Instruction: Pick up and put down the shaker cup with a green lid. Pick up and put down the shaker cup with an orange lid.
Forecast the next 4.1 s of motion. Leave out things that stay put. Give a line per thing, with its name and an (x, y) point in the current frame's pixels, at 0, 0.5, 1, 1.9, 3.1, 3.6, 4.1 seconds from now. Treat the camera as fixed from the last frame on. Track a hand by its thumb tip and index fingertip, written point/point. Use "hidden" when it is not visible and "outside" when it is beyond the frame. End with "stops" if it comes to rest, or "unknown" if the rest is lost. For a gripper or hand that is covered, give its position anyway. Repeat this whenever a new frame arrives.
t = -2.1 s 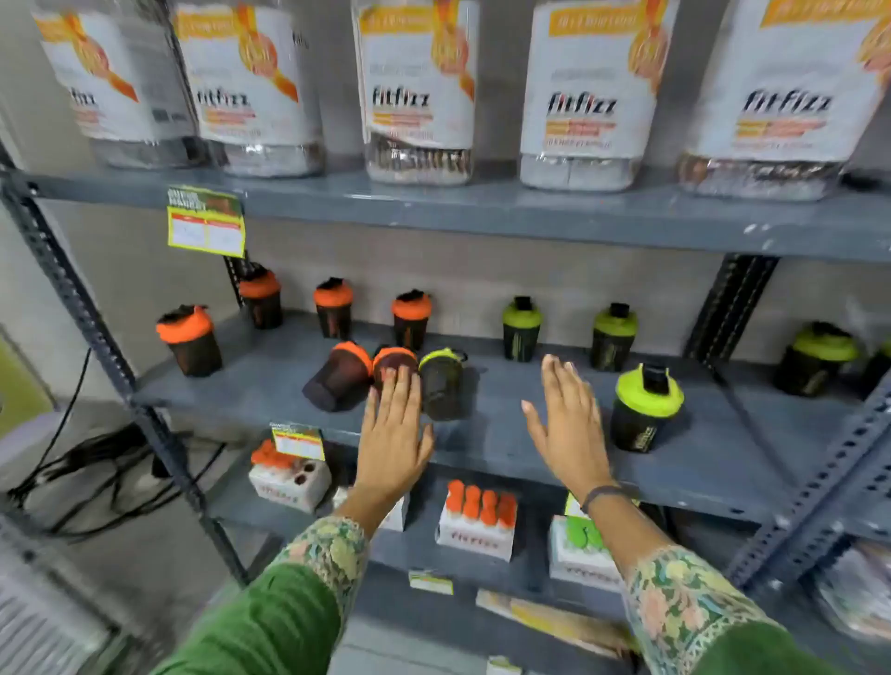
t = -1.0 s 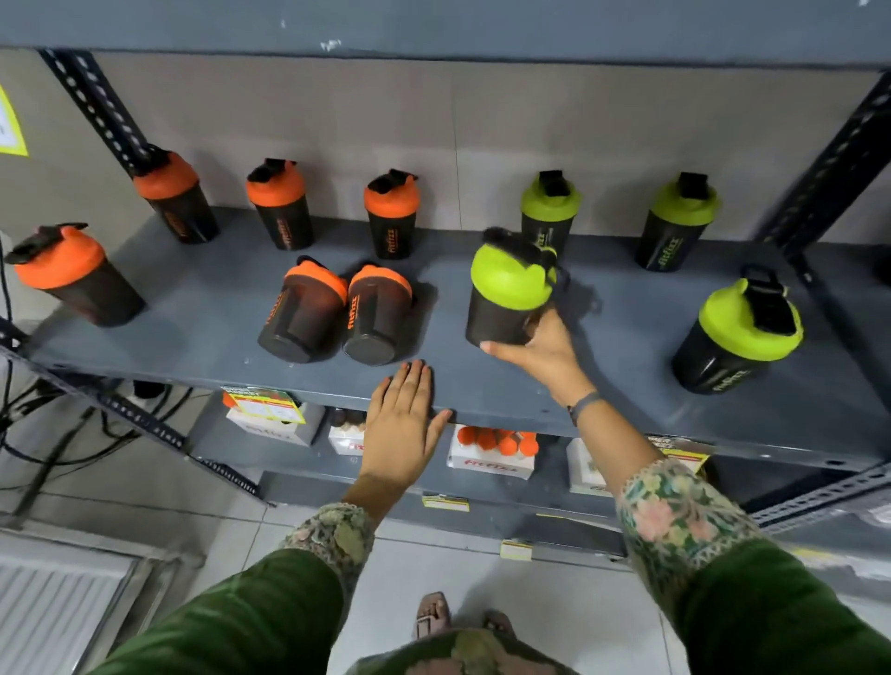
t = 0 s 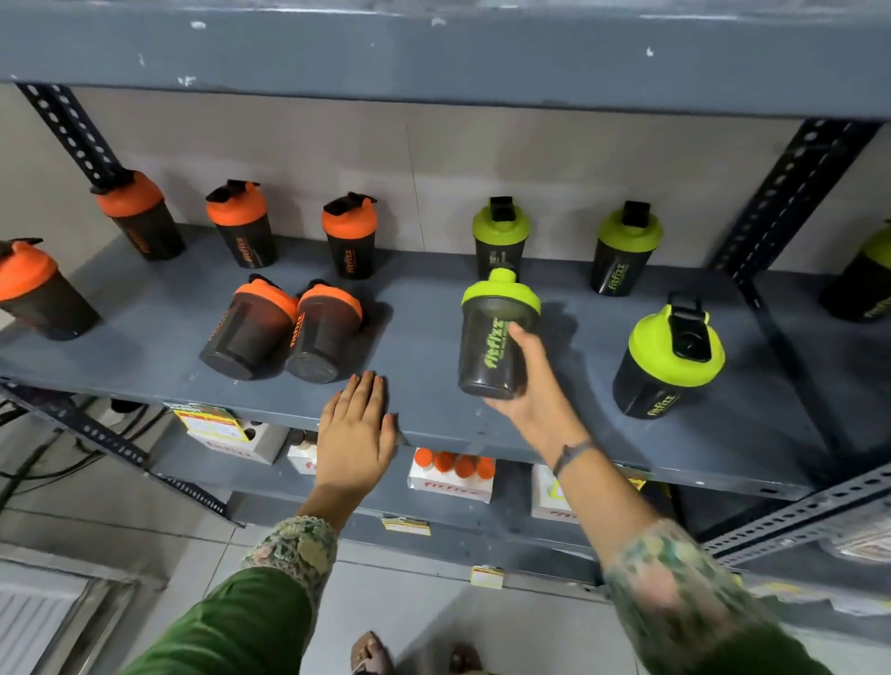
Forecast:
green-lidded shaker cup: (497, 338) (533, 342) (503, 335) stops
orange-lidded shaker cup: (323, 333) (323, 333) (323, 333) (324, 328) (366, 330) (361, 337) (333, 343)
left hand: (389, 413)/(377, 387) (388, 414)/(378, 388) (392, 409)/(379, 386) (296, 411)/(282, 388) (304, 410)/(296, 384) (308, 410)/(296, 385) (226, 402)/(221, 383)
right hand: (501, 328)/(487, 327) (507, 350)/(509, 326) (476, 377)/(508, 330) (283, 320)/(325, 326) (338, 362)/(385, 330) (378, 338)/(371, 346) (333, 344)/(339, 358)

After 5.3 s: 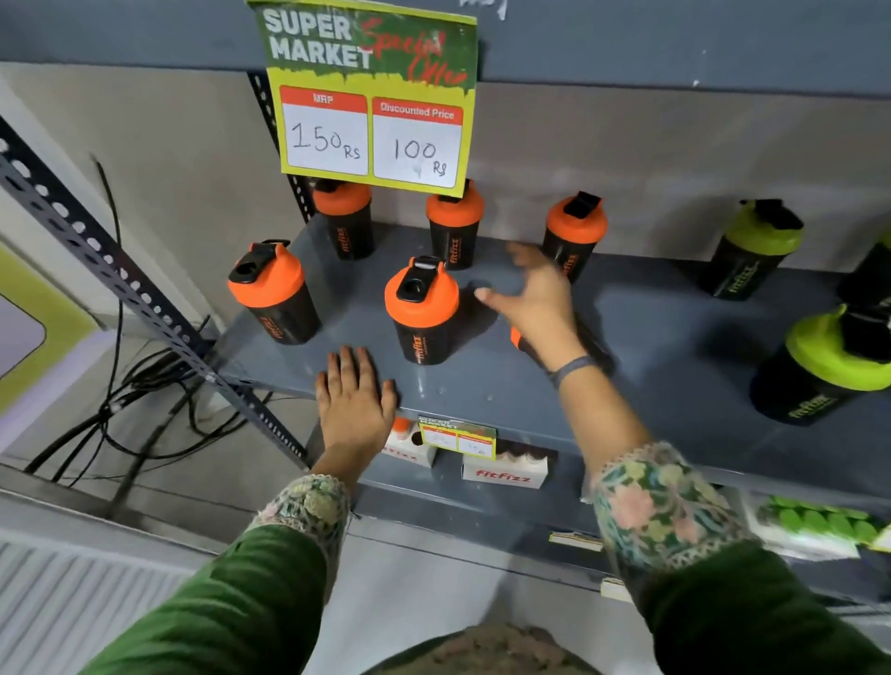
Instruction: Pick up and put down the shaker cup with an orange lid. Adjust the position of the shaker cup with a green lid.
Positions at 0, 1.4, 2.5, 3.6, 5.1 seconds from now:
orange-lidded shaker cup: (536, 344) (581, 342) (618, 334) (585, 343) (625, 352)
left hand: (389, 380)/(358, 347) (427, 379)/(379, 350) (458, 352)/(382, 340) (460, 370)/(388, 366) (838, 411)/(745, 350)
right hand: (477, 289)/(513, 243) (552, 386)/(570, 330) (580, 381)/(602, 321) (564, 403)/(603, 329) outside

